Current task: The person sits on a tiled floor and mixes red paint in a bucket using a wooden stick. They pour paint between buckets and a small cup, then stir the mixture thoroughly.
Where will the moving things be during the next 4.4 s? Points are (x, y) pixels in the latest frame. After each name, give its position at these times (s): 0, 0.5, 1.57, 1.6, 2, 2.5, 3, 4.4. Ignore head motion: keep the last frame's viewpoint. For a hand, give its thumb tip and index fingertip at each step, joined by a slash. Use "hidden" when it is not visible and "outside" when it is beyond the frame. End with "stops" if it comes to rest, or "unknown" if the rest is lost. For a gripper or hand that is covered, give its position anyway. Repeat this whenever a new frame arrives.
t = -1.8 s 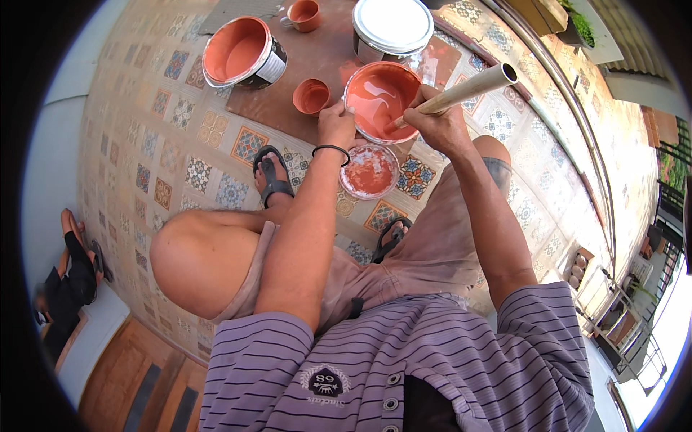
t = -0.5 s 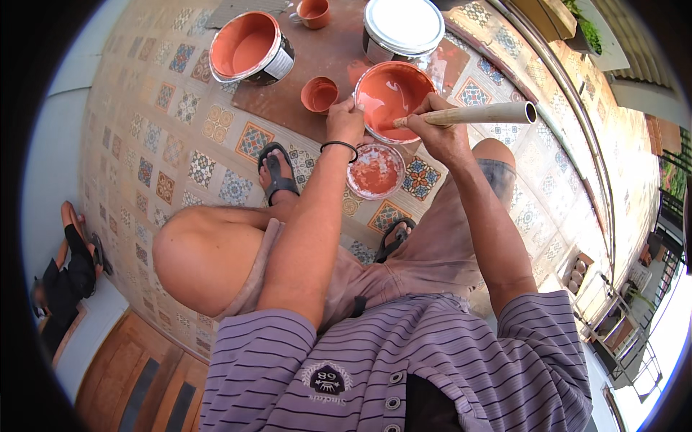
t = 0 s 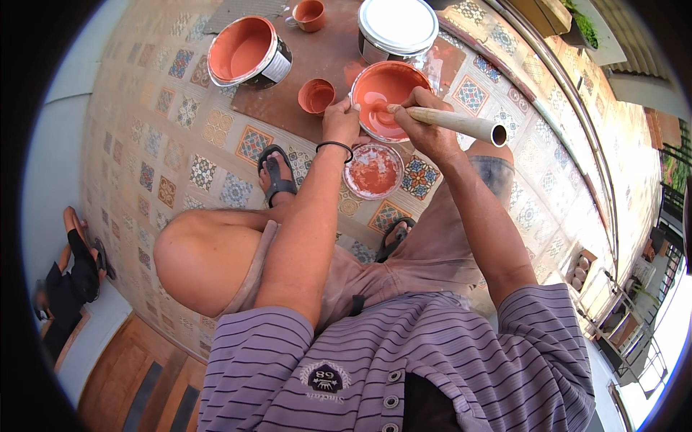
long pale stirring stick: (443, 120) (453, 117) (442, 144) (446, 138) (452, 131) (461, 158) (446, 157) (462, 134)
right hand: (400, 111)/(414, 113) (418, 104)/(429, 110) (414, 127)/(421, 125) (416, 124)/(423, 122) (418, 119)/(424, 117) (422, 125)/(431, 127) (408, 125)/(418, 129) (416, 113)/(428, 118)

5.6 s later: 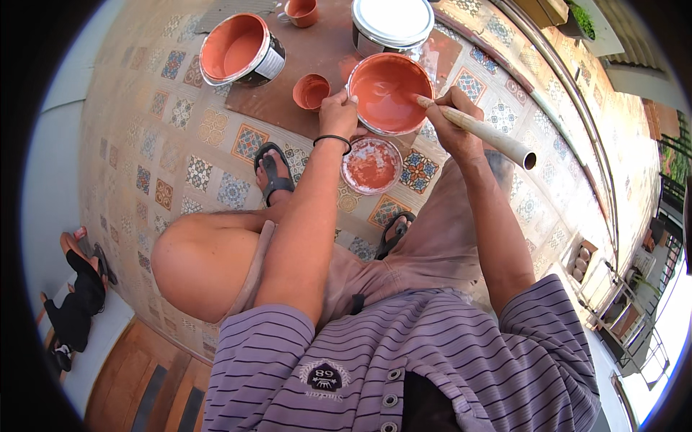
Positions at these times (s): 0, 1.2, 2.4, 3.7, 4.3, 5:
long pale stirring stick: (471, 125) (376, 95) (465, 115) (464, 132) (459, 106) (453, 135)
open bucket of red paint: (390, 93) (360, 84) (388, 93) stops
left hand: (354, 97)/(355, 90) (324, 93)/(322, 84) (353, 96)/(354, 89) stops
right hand: (419, 102)/(432, 111) (377, 106)/(394, 105) (414, 100)/(428, 108) (409, 109)/(422, 114) (414, 97)/(427, 105) (408, 111)/(420, 117)

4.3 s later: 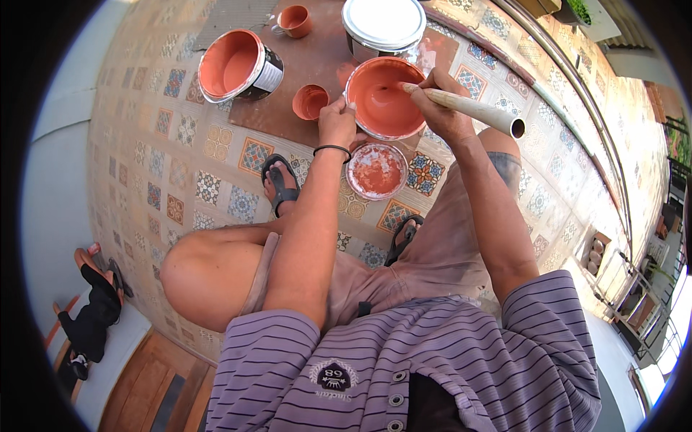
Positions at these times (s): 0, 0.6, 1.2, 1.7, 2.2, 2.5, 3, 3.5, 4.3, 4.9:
long pale stirring stick: (456, 105) (454, 135) (450, 105) (474, 124) (468, 139) (475, 110) (477, 130) (453, 133) (450, 139) (463, 106)
right hand: (410, 100)/(424, 106) (406, 114)/(419, 119) (407, 101)/(420, 107) (415, 102)/(427, 108) (410, 120)/(423, 125) (411, 104)/(427, 108) (413, 114)/(427, 119) (403, 112)/(419, 116) (404, 113)/(416, 117) (413, 102)/(425, 107)

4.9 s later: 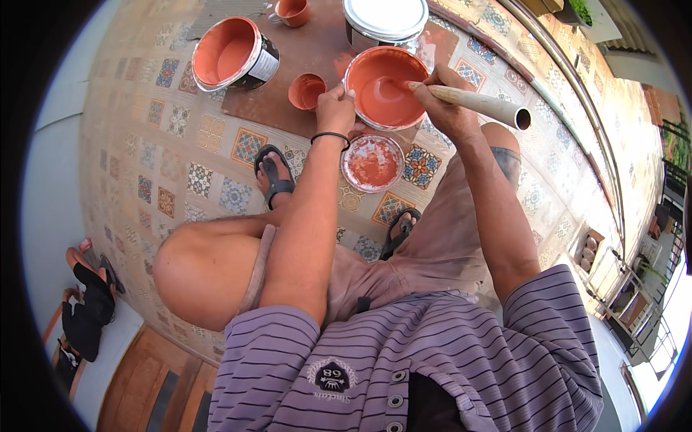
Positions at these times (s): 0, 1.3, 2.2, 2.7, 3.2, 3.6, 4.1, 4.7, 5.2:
long pale stirring stick: (465, 99) (481, 105) (476, 111) (454, 109) (442, 99) (437, 101) (435, 94) (454, 86) (437, 64)
right hand: (413, 94)/(425, 99) (420, 93)/(434, 100) (415, 106)/(430, 111) (398, 108)/(413, 112) (392, 94)/(408, 100) (385, 103)/(401, 105) (388, 88)/(405, 93) (418, 78)/(429, 82) (414, 84)/(415, 77)

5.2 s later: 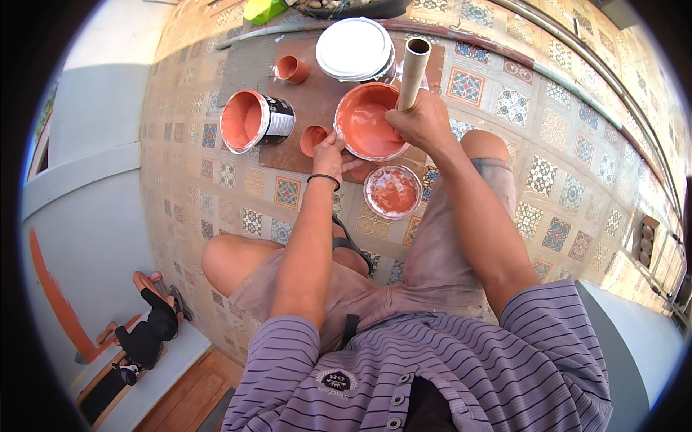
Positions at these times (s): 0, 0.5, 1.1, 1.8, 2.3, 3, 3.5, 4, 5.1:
long pale stirring stick: (410, 86) (419, 125) (419, 116) (448, 138) (403, 111) (422, 113) (433, 117) (443, 119) (405, 108)
paint-coated plastic cup without handle: (315, 140) (315, 140) (315, 140) (315, 140) (318, 139) (249, 117) (257, 119) (253, 107) (256, 93)
left hand: (344, 135)/(349, 127) (357, 133)/(364, 126) (352, 128)/(359, 122) (315, 156)/(319, 125) (337, 159)/(335, 123) (313, 130)/(296, 84) (316, 117)/(299, 83) (312, 108)/(290, 74) (314, 106)/(298, 67)
right hand: (393, 113)/(395, 106) (383, 129)/(395, 132) (390, 115)/(396, 120) (408, 126)/(417, 132) (370, 121)/(380, 123) (381, 110)/(391, 112) (394, 119)/(402, 122) (400, 124)/(412, 127) (368, 114)/(378, 117)

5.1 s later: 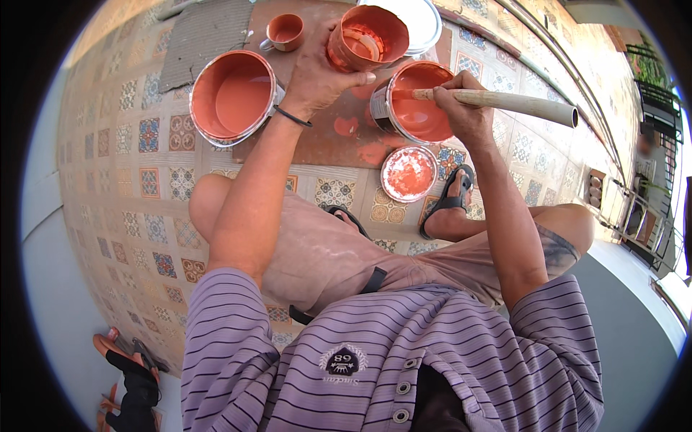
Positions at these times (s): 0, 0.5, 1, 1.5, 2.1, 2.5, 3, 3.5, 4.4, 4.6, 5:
long pale stirring stick: (489, 99) (510, 103) (499, 127) (496, 109) (507, 99) (513, 116) (512, 111) (515, 115) (483, 132) (496, 115) (504, 113)
paint-coated plastic cup without handle: (368, 40) (367, 41) (371, 43) (377, 43) (377, 44) (378, 38) (374, 38) (373, 41) (354, 35) (352, 30) (353, 25)
left hand: (377, 77)/(356, 23) (375, 80)/(354, 26) (378, 81)/(358, 27) (381, 82)/(361, 25) (381, 82)/(361, 27) (384, 72)/(358, 9) (384, 72)/(357, 8) (379, 79)/(358, 24) (366, 73)/(342, 23) (366, 68)/(340, 16) (367, 65)/(338, 16)
right hand: (440, 97)/(448, 101) (457, 94)/(463, 100) (453, 105)/(459, 110) (450, 97)/(462, 106) (463, 85)/(468, 90) (465, 117)/(472, 120) (468, 108)/(475, 112) (472, 110)/(478, 115) (440, 124)/(455, 131) (460, 95)/(469, 105) (459, 101)/(471, 108)

